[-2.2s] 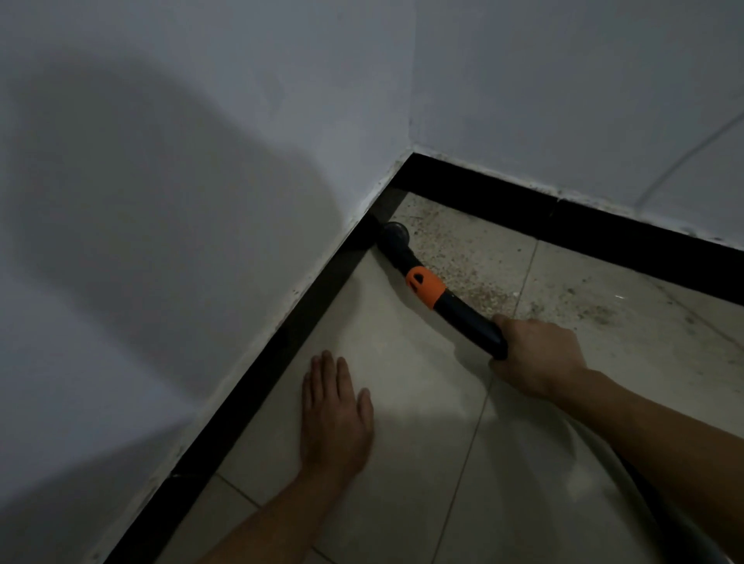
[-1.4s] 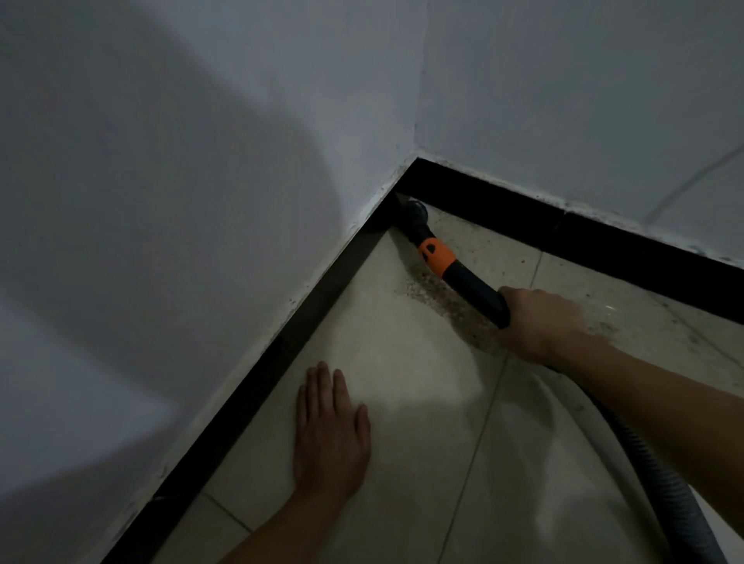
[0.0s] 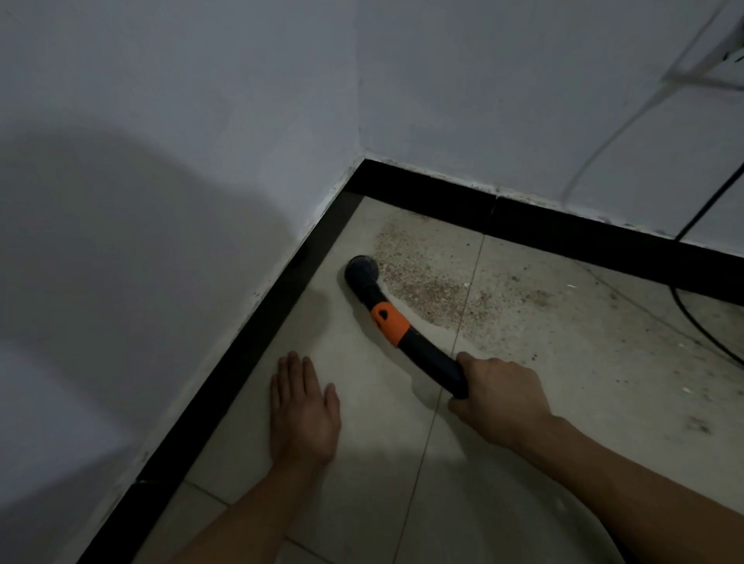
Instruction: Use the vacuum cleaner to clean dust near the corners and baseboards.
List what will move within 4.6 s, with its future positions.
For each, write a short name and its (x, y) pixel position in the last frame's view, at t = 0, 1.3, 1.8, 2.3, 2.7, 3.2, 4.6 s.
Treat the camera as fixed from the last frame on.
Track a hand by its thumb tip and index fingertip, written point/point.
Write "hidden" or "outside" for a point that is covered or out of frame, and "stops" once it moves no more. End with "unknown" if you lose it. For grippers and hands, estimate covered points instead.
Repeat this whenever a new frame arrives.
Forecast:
black vacuum hose wand with orange slider: (412, 343) (482, 254) (584, 305) (517, 278) (505, 271) (540, 301) (582, 371)
right hand: (446, 390)/(456, 370) (488, 293)/(505, 283) (591, 335)/(595, 354) (514, 302)/(521, 315) (498, 303)/(510, 306) (536, 345)/(547, 339) (590, 438)/(600, 425)

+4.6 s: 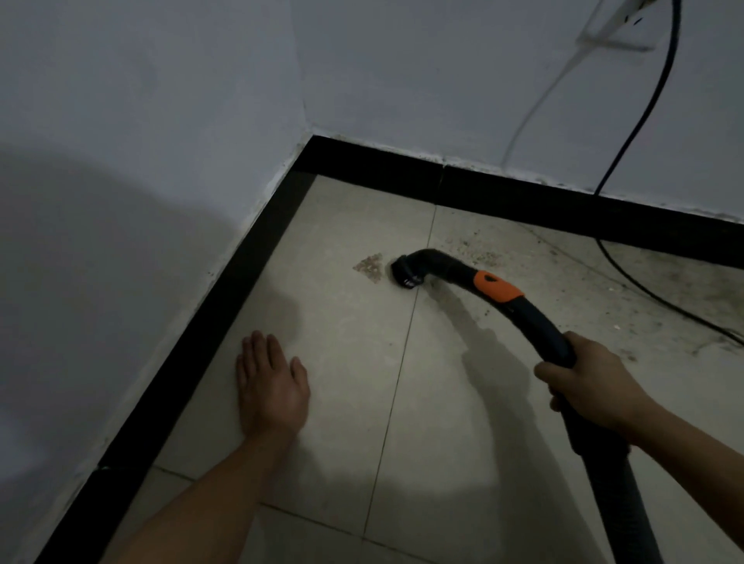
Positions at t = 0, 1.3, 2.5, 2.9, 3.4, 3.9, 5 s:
black vacuum hose wand with orange slider: (524, 314) (383, 203) (623, 317) (548, 265) (543, 266) (578, 306) (610, 367)
left hand: (293, 364)/(266, 349) (292, 360)/(272, 342) (349, 364)/(324, 346) stops
right hand: (534, 371)/(542, 359) (387, 241)/(402, 234) (614, 367)/(629, 365) (534, 306)/(546, 306) (537, 310)/(550, 307) (565, 355)/(579, 349) (620, 433)/(636, 426)

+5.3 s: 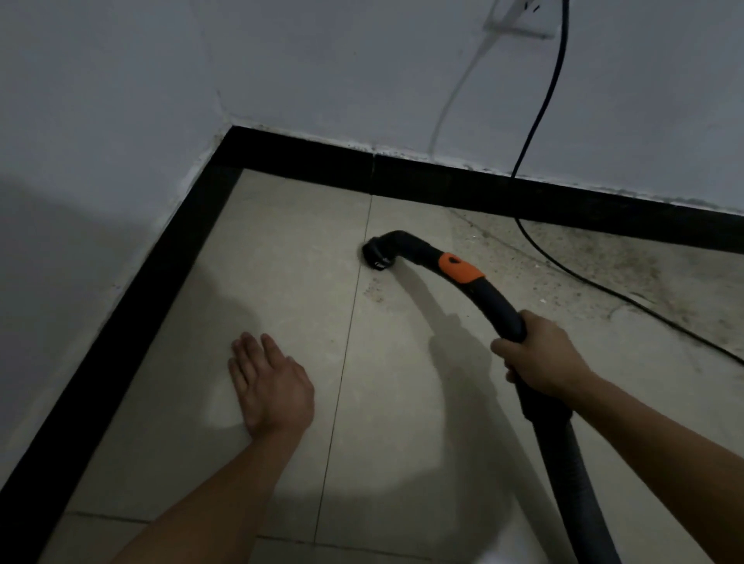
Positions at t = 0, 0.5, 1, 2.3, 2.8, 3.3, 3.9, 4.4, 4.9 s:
black vacuum hose wand with orange slider: (488, 299) (543, 362) (514, 363) (650, 351) (565, 275) (573, 265) (552, 284) (550, 272) (629, 385)
left hand: (288, 367)/(261, 349) (288, 367)/(260, 348) (293, 367)/(262, 346) (395, 346)/(376, 323) stops
right hand: (492, 345)/(503, 334) (558, 425)/(570, 413) (526, 420)/(537, 407) (633, 397)/(650, 400) (554, 314)/(564, 316) (565, 305)/(578, 304) (546, 324)/(560, 318) (544, 315)/(558, 311) (632, 450)/(646, 441)

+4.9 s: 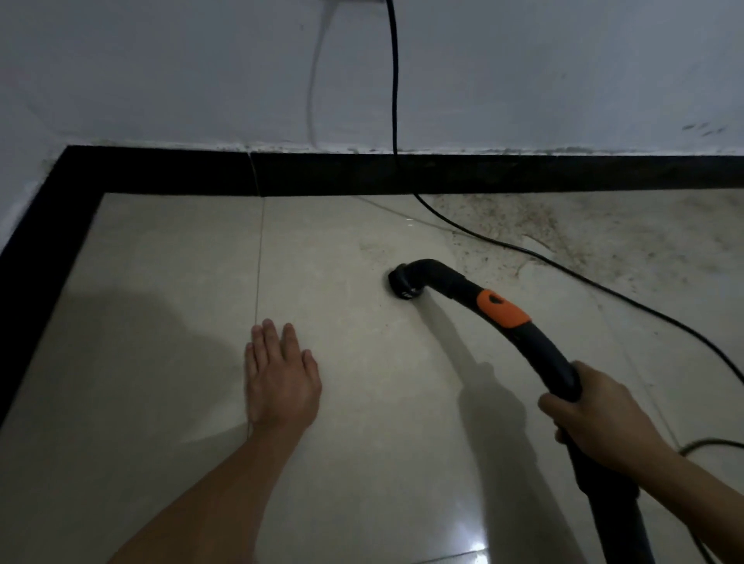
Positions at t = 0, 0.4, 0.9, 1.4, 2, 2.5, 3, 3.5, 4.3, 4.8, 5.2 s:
black vacuum hose wand with orange slider: (532, 342) (469, 282) (548, 368) (593, 423) (614, 305) (558, 239) (567, 242) (572, 266) (650, 404) (642, 391) (626, 506)
left hand: (303, 354)/(281, 333) (303, 356)/(283, 332) (302, 357)/(282, 333) (302, 358)/(281, 337) (364, 345)/(345, 322) (366, 341)/(343, 322) (366, 340)/(343, 321) (366, 343)/(343, 323) (367, 346)/(344, 323) (364, 364)/(346, 332) (360, 380)/(345, 351)
right hand: (544, 405)/(554, 393) (468, 330)/(479, 320) (569, 433)/(574, 416) (621, 500)/(621, 484) (606, 352)/(617, 352) (545, 280)/(559, 279) (561, 286)/(574, 282) (575, 313)/(586, 306) (669, 480)/(676, 464) (648, 455)/(660, 442) outside

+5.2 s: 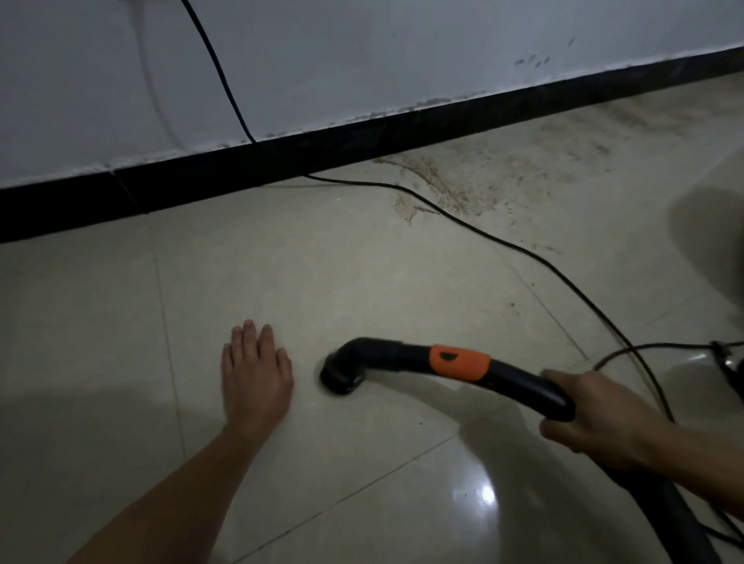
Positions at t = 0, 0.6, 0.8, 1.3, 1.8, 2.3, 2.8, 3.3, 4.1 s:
black vacuum hose wand with orange slider: (507, 379) (589, 308) (548, 257) (461, 180) (472, 177) (500, 195) (529, 230) (588, 271) (531, 248)
left hand: (278, 354)/(262, 334) (347, 283)/(334, 272) (361, 276)/(340, 258) (360, 275)/(340, 257) (359, 276)/(338, 260) (359, 275)/(339, 258) (358, 278)/(338, 261) (358, 283)/(339, 265) (360, 284)/(339, 269)
right hand: (544, 428)/(548, 412) (584, 357)/(599, 358) (545, 296)/(554, 296) (455, 210)/(466, 209) (470, 212)/(481, 210) (502, 231)/(511, 227) (533, 271)/(539, 265) (584, 313)/(593, 314) (539, 282)/(559, 272)

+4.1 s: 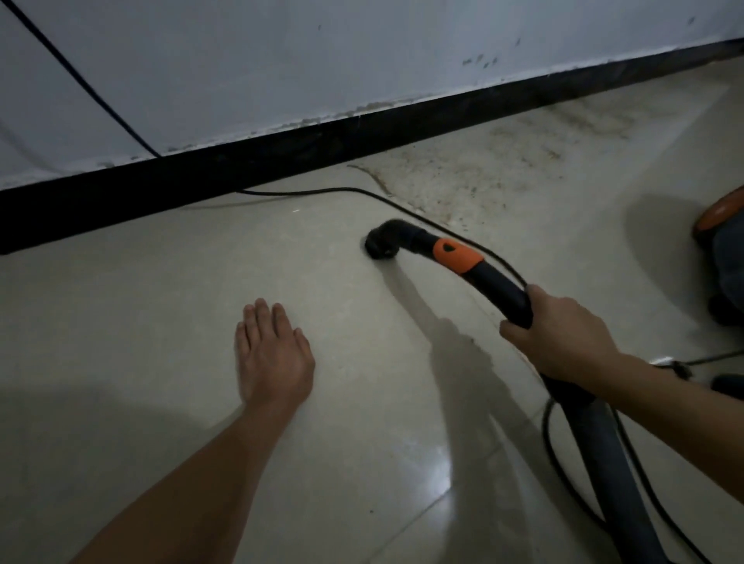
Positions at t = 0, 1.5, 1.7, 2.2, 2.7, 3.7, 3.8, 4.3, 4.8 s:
black vacuum hose wand with orange slider: (491, 283) (515, 349) (517, 295) (647, 331) (595, 354) (518, 290) (535, 263) (508, 204) (452, 182)
left hand: (294, 333)/(270, 313) (301, 375)/(280, 349) (300, 377)/(279, 357) (324, 334)/(299, 314) (368, 321)/(323, 308) (343, 286)/(314, 274) stops
right hand: (502, 322)/(523, 311) (527, 403)/(545, 390) (527, 342)/(536, 335) (635, 395)/(647, 400) (593, 407)/(611, 407) (517, 328)/(532, 324) (523, 294)/(536, 295) (499, 233)/(506, 236) (446, 210)/(452, 211)

